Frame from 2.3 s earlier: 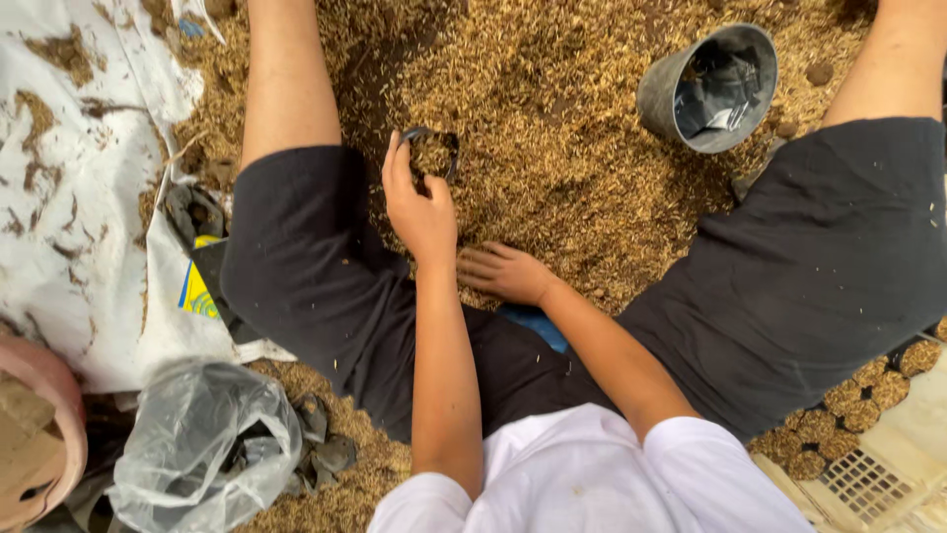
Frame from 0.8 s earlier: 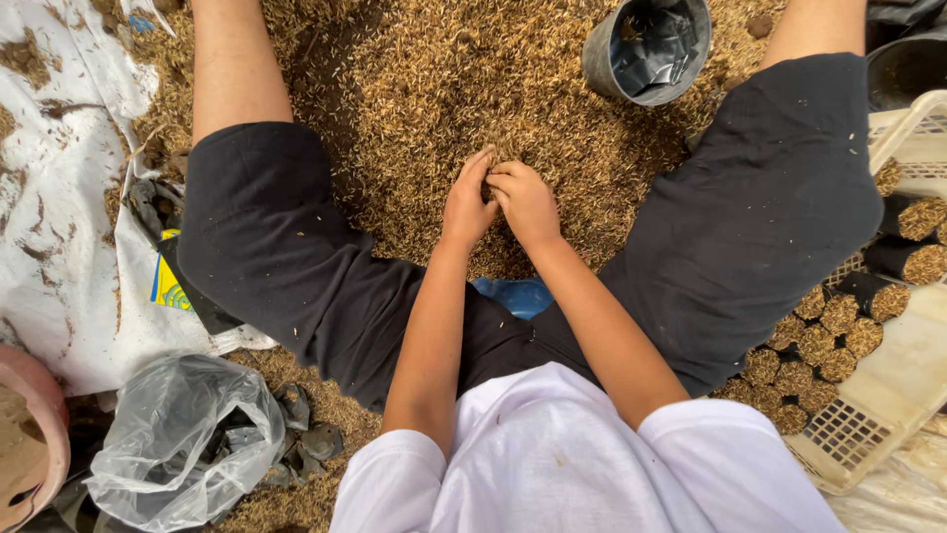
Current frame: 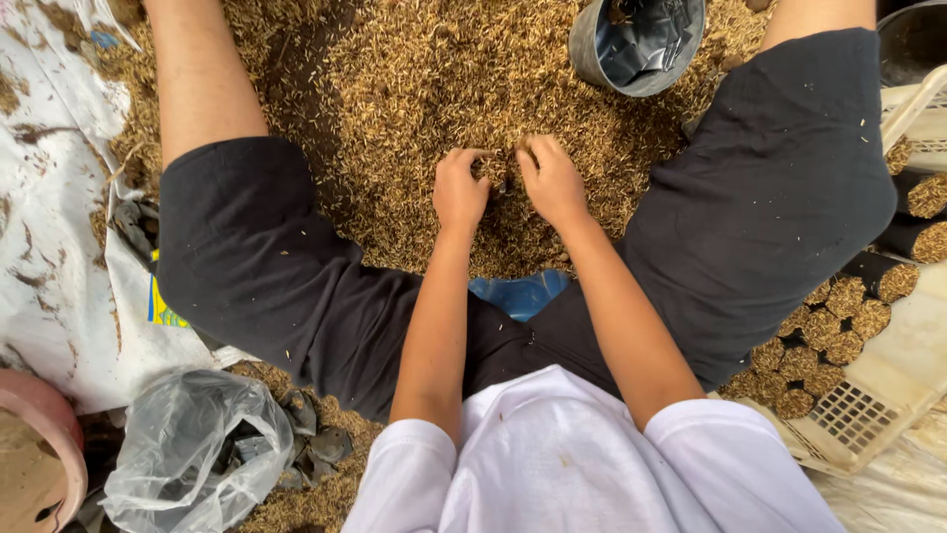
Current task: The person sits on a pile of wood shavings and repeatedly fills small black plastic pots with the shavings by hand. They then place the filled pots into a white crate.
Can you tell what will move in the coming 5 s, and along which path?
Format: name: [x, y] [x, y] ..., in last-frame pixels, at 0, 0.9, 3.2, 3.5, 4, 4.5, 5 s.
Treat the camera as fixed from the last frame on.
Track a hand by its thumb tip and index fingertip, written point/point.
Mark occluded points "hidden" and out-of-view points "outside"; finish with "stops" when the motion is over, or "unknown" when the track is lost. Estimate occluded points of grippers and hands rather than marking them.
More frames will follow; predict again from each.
right hand: [512, 159]/[516, 140] [490, 171]/[492, 164] [520, 184]/[517, 163] [544, 163]/[547, 142] [501, 177]/[501, 160] [524, 225]/[527, 193] [508, 188]/[503, 154]

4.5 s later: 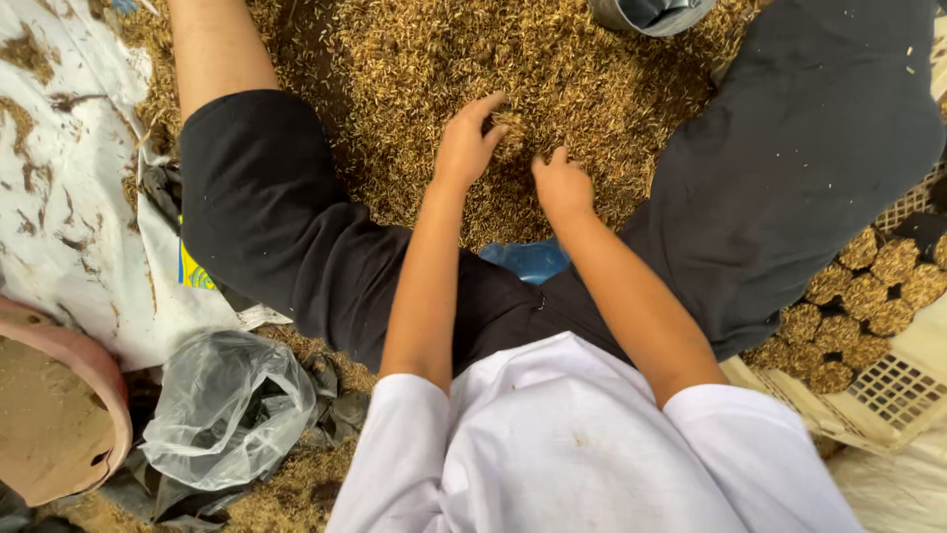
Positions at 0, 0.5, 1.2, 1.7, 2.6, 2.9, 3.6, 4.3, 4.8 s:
left hand: [506, 124]/[500, 89] [478, 115]/[472, 107] [510, 108]/[510, 105] [486, 116]/[480, 133] [449, 368]/[469, 338] [465, 334]/[479, 313] [460, 142]/[437, 124] [491, 147]/[496, 163] [509, 143]/[524, 174]
right hand: [542, 189]/[545, 156] [523, 147]/[518, 111] [505, 188]/[516, 130] [498, 195]/[500, 132] [506, 174]/[495, 120] [502, 171]/[491, 119] [528, 168]/[528, 157] [503, 156]/[499, 152] [507, 124]/[502, 116]

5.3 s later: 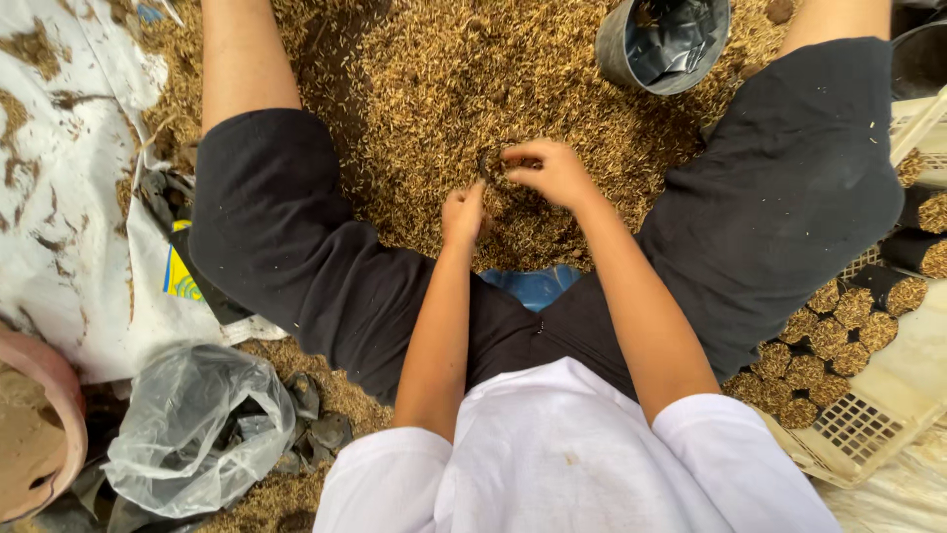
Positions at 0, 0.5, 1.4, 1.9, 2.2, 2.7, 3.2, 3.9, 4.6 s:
small black plastic bag pot: [499, 166] [504, 174] [500, 163] [501, 158] [493, 165] [493, 158] [479, 164] [493, 163] [488, 171]
left hand: [486, 172]/[486, 185] [498, 160]/[494, 139] [480, 154]/[470, 155] [486, 138]/[480, 137] [483, 140]/[479, 134] [473, 127]/[474, 123] [460, 141]/[467, 135] [488, 144]/[487, 135] [468, 153]/[457, 155]
right hand: [504, 173]/[500, 152] [500, 162]/[503, 148] [511, 215]/[509, 211] [517, 158]/[511, 127] [514, 190]/[510, 151] [471, 204]/[472, 180] [478, 201]/[501, 162] [512, 173]/[501, 155] [518, 195]/[517, 189]

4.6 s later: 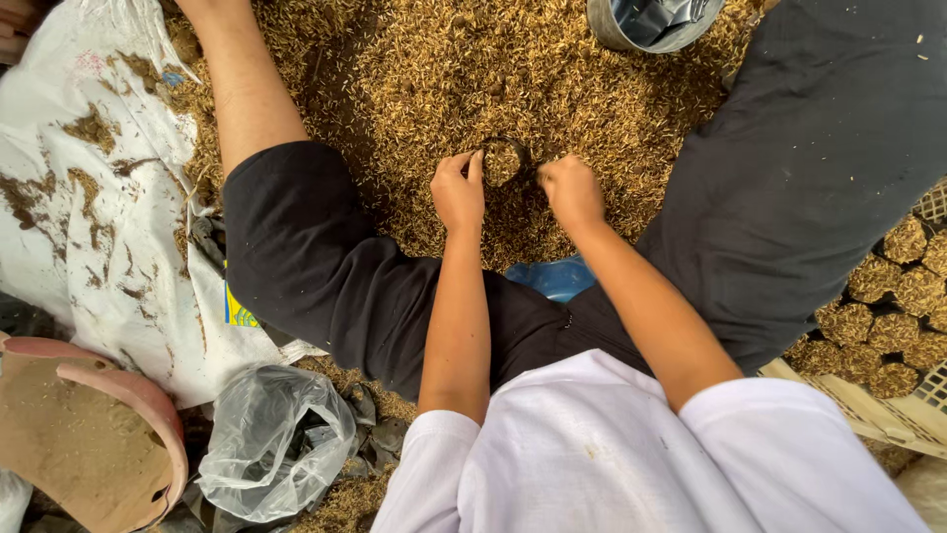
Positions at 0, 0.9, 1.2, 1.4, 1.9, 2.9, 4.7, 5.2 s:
small black plastic bag pot: [503, 163] [481, 165] [474, 166] [479, 142] outside [905, 182] outside outside
left hand: [480, 148]/[470, 152] [473, 142]/[470, 137] [464, 138]/[462, 134] [418, 134]/[444, 130] [416, 136]/[438, 138] [434, 162]/[443, 171] unknown
right hand: [538, 182]/[537, 175] [485, 194]/[486, 137] [477, 142]/[485, 128] [489, 106]/[486, 107] outside [912, 187]/[898, 217] [665, 18]/outside outside

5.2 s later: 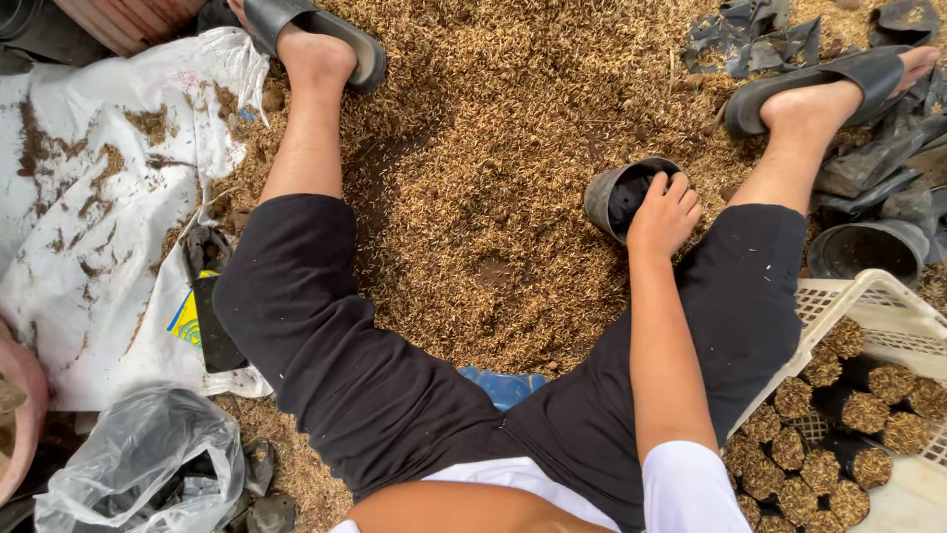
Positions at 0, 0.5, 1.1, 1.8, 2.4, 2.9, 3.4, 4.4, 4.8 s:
small black plastic bag pot: hidden hidden [600, 220] [541, 255] [531, 259] [523, 268] [534, 263] stops
right hand: [658, 195]/[664, 174] [639, 209]/[660, 211] [593, 226]/[599, 217] [544, 270]/[552, 273] [543, 271]/[549, 268] [545, 275]/[552, 264] [562, 266]/[567, 265] [556, 269]/[559, 250] [550, 269]/[554, 255]

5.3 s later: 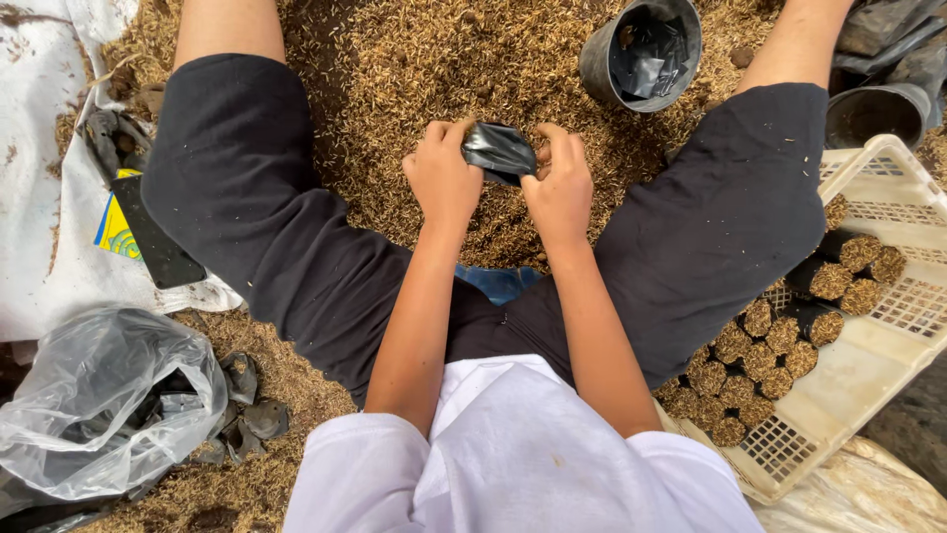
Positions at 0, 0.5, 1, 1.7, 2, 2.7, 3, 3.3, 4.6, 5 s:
small black plastic bag pot: [499, 152] [447, 130] [389, 76] [466, 154] [471, 168] [379, 89] [360, 89] [373, 85] [492, 170] [501, 171]
left hand: [473, 155]/[473, 124] [419, 111]/[421, 112] [363, 77]/[378, 51] [448, 160]/[457, 131] [474, 175]/[473, 144] [385, 105]/[353, 60] [365, 103]/[324, 57] [378, 108]/[345, 61] [476, 173]/[483, 140] [477, 177]/[494, 143]
right hand: [534, 172]/[540, 137] [499, 146]/[499, 114] [461, 112]/[482, 72] [488, 146]/[502, 126] [483, 164]/[490, 124] [516, 100]/[537, 94] [417, 204]/[401, 199] [421, 44]/[423, 1] [529, 144]/[534, 131] [496, 197]/[485, 162]

